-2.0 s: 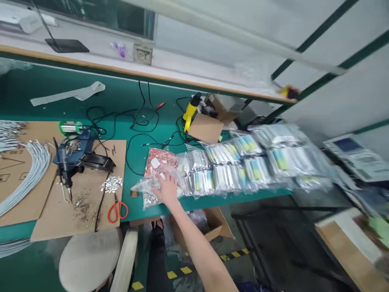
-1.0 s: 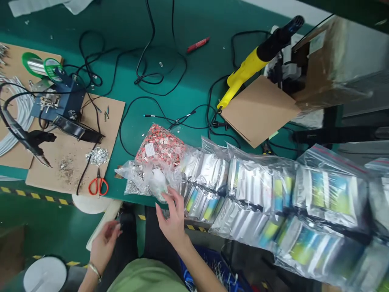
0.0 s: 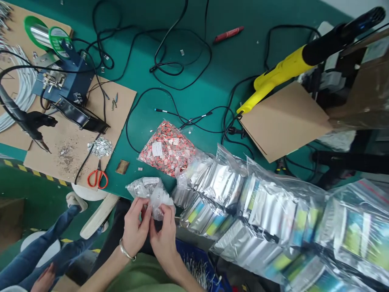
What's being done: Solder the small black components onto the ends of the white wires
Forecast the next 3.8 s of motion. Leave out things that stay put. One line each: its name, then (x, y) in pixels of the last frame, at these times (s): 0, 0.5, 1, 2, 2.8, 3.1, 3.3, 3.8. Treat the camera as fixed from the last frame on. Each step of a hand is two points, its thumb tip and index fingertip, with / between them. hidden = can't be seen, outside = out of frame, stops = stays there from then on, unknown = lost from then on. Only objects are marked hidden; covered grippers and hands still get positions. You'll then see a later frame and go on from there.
crumpled clear plastic bag: (160, 201) (166, 181) (172, 181) (165, 187) stops
bag of small red and white parts: (168, 150) (168, 150) (172, 146) (170, 139) (166, 145) (165, 147) (167, 148) (164, 150)
thin black cable with two probe tips: (184, 122) (184, 122) (184, 122) (184, 122) (179, 124) (179, 123) (193, 117) (170, 105)
left hand: (150, 206)/(153, 206) (157, 172)/(153, 167) (177, 142)/(176, 134) (172, 140)/(168, 135) (171, 142)/(167, 135) (169, 141)/(167, 135) (167, 141)/(166, 135) (165, 144)/(164, 137)
right hand: (155, 215)/(157, 207) (159, 199)/(166, 180) (158, 195)/(164, 173) (186, 132)/(194, 120) (179, 118)/(189, 109) (180, 119)/(179, 117) (190, 107)/(196, 102) (159, 93)/(163, 89)

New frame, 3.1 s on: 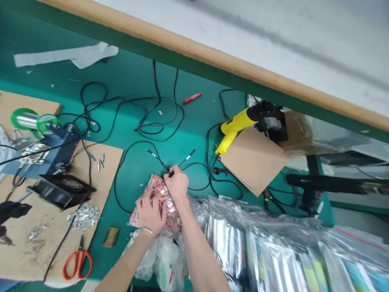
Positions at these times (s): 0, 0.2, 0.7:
thin black cable with two probe tips: (170, 171) (182, 165) (160, 154)
right hand: (171, 174)/(170, 172) (178, 167)/(183, 160) (148, 152)/(151, 147)

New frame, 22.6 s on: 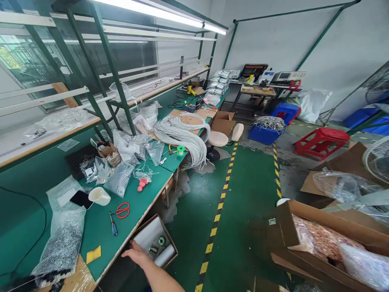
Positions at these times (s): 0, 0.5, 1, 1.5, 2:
small clear bag of gray parts: (155, 152) (155, 152) (155, 152) (155, 152) (145, 141)

